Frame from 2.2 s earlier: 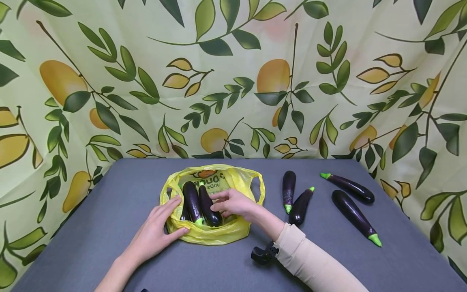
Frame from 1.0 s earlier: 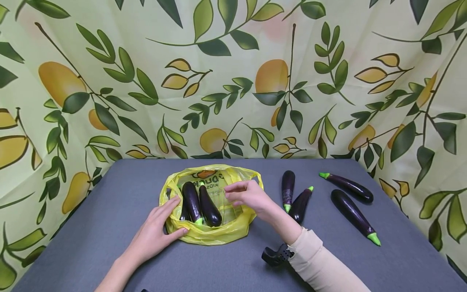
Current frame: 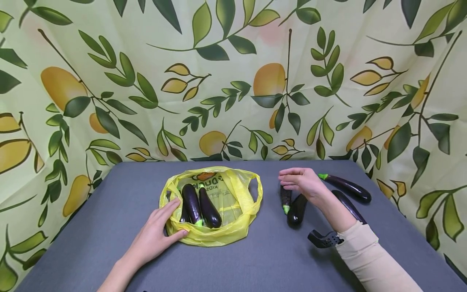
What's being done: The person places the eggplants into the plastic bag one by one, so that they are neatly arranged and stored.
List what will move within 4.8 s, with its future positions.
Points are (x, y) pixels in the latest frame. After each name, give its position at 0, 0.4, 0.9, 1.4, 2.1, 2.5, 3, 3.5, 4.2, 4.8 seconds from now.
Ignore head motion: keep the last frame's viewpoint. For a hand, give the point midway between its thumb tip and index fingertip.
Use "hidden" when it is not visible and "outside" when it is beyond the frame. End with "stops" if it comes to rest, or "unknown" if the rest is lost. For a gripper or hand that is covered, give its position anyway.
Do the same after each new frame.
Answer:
purple eggplant: (297, 210) (297, 210) (297, 210) (301, 210) (305, 214) (305, 218) stops
right hand: (283, 177) (298, 175) (295, 174) (293, 175) (286, 180) (284, 181) (282, 183) (280, 184) (280, 184) (283, 181)

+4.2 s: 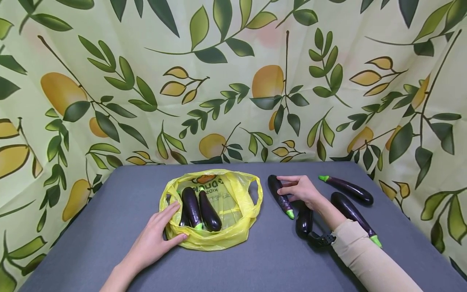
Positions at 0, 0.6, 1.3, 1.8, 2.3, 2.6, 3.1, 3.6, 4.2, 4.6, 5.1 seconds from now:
purple eggplant: (279, 195) (280, 192) (281, 191) (282, 189) (283, 190) (285, 189) (281, 186) (274, 186) (265, 191) (262, 193) (260, 193)
right hand: (281, 186) (283, 183) (284, 181) (286, 180) (289, 180) (290, 180) (287, 177) (279, 177) (268, 182) (266, 184) (264, 184)

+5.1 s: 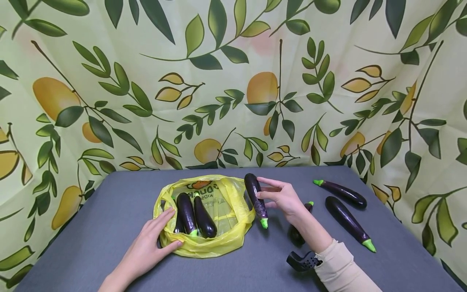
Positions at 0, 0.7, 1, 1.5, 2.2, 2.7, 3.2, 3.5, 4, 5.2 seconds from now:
purple eggplant: (255, 198) (233, 202) (222, 201) (214, 202) (210, 204) stops
right hand: (259, 188) (234, 192) (221, 192) (213, 194) (209, 197) (210, 198) (213, 197) (215, 196) (219, 194) (278, 187)

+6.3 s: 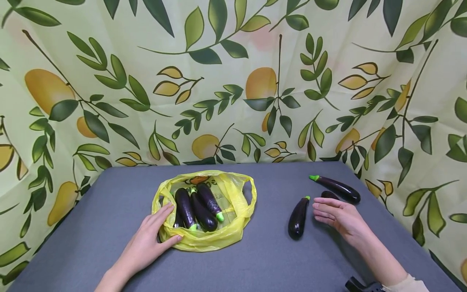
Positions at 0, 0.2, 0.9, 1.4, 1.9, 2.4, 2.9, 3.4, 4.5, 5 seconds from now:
right hand: (318, 204) (319, 205) (312, 202) (314, 203) (313, 205) (308, 207) (302, 206) (295, 211) (288, 210) (287, 212)

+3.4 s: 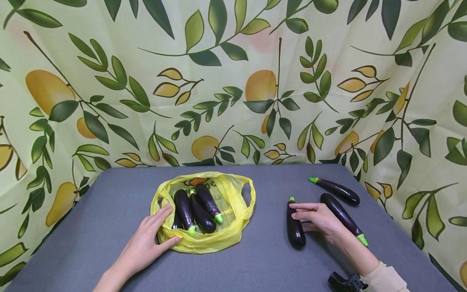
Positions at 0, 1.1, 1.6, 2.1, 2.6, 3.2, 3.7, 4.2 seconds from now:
purple eggplant: (295, 225) (287, 222) (287, 223) (285, 226) (283, 224) (273, 216) (243, 202) (233, 196)
right hand: (294, 213) (287, 212) (286, 213) (284, 216) (282, 215) (272, 207) (241, 194) (230, 187)

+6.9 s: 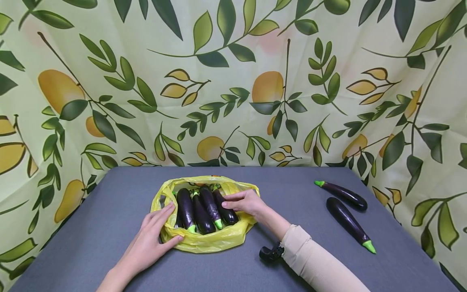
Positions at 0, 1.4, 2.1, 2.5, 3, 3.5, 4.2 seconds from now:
right hand: (225, 203) (233, 200) (255, 205) (278, 206) (323, 205) (362, 206) (362, 207)

